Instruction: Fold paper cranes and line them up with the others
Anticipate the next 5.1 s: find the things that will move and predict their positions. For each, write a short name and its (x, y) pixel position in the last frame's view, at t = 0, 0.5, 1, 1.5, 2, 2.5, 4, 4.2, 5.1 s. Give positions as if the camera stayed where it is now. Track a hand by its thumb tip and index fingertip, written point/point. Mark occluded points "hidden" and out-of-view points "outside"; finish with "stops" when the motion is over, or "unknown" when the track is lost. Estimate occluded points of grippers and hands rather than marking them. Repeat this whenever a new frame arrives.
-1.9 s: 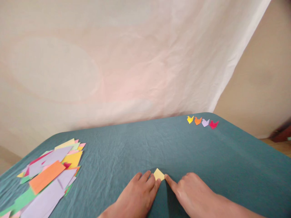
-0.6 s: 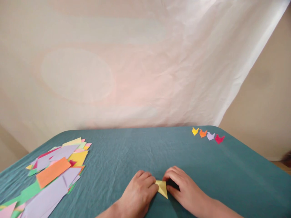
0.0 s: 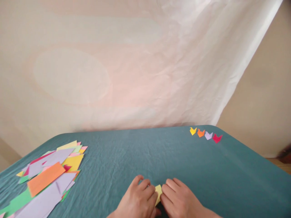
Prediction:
left hand: (160, 208)/(155, 202) (156, 199)/(153, 207) (154, 200)/(157, 205) (156, 201)/(156, 205) (158, 198)/(156, 203) (156, 200)/(157, 200) (160, 199)/(163, 200) (160, 199)/(162, 197) (160, 199)/(160, 208)
right hand: (165, 195)/(167, 204) (164, 195)/(166, 203) (164, 201)/(165, 201) (164, 196)/(166, 200) (165, 194)/(167, 197) (169, 193)/(168, 197) (167, 194)/(167, 201) (167, 195)/(167, 201) (170, 195)/(166, 199)

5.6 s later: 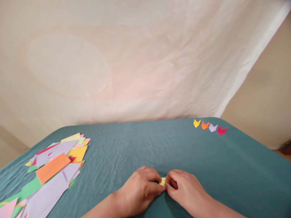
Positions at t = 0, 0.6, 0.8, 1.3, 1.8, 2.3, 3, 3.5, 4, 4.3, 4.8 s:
left hand: (161, 191)/(165, 198) (163, 192)/(166, 198) (163, 191)/(167, 198) (160, 190)/(163, 197) (160, 190)/(162, 186) (157, 188)/(163, 187) (160, 190)/(160, 195) (160, 187)/(159, 195) (158, 187)/(159, 191) (160, 188)/(164, 187) (160, 188)/(165, 188)

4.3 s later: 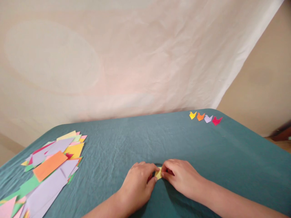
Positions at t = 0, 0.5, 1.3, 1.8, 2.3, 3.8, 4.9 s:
left hand: (155, 178)/(159, 176) (156, 177)/(160, 177) (157, 178)/(156, 182) (158, 178)/(157, 182) (157, 175)/(156, 181) (158, 180)/(166, 183) (151, 189)/(163, 183)
right hand: (165, 173)/(164, 176) (166, 171)/(165, 176) (165, 172)/(164, 176) (163, 176)/(163, 178) (165, 173)/(164, 177) (167, 171)/(167, 174) (179, 191)/(161, 178)

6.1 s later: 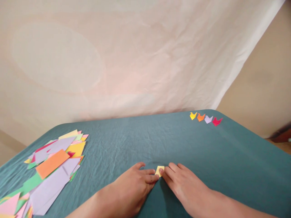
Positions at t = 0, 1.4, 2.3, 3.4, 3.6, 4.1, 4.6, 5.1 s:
pale yellow folded origami paper: (160, 171) (160, 172) (154, 152) (154, 166) (155, 168) stops
left hand: (150, 195)/(163, 189) (147, 196)/(163, 189) (153, 153)/(156, 156) (151, 157)/(156, 165) (153, 159)/(156, 166) (152, 159)/(157, 162) (153, 160)/(155, 161) (154, 161)/(155, 163)
right hand: (168, 184)/(164, 180) (171, 175)/(162, 176) (154, 155)/(154, 159) (157, 164)/(153, 174) (157, 164)/(155, 173) (156, 162)/(157, 168) stops

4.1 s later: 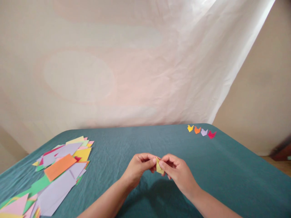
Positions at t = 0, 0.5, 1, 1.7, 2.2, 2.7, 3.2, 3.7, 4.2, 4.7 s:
pale yellow folded origami paper: (160, 167) (160, 168) (160, 169) (159, 173) (162, 155) (159, 153) stops
left hand: (157, 160)/(160, 163) (158, 160)/(159, 163) (159, 162)/(158, 165) (156, 166)/(156, 172) (162, 162)/(162, 168) (158, 158)/(160, 165) (160, 159)/(161, 165) (161, 159)/(161, 166) (162, 160)/(161, 167) (162, 161)/(161, 169)
right hand: (160, 162)/(160, 168) (160, 163)/(161, 169) (161, 163)/(160, 169) (158, 167)/(159, 170) (162, 158)/(162, 163) (160, 161)/(158, 162) (160, 159)/(159, 164) stops

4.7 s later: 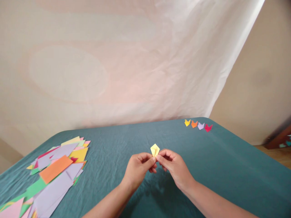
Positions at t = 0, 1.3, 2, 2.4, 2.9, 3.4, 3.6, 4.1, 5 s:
pale yellow folded origami paper: (155, 150) (156, 153) (157, 156) (157, 154) (156, 155) (153, 152) (154, 152) (155, 152) (155, 155)
left hand: (158, 158)/(157, 166) (158, 159)/(158, 166) (159, 160)/(157, 165) (154, 157)/(152, 162) (153, 154)/(152, 159) (155, 158)/(152, 160) (155, 156)/(153, 159) (154, 157)/(154, 160) (156, 158)/(156, 163)
right hand: (158, 156)/(157, 161) (159, 154)/(158, 160) (159, 154)/(160, 161) (159, 154)/(159, 159) (158, 155)/(159, 160) (156, 156)/(155, 162) (155, 157)/(155, 162) (158, 157)/(157, 151) (156, 158)/(157, 156)

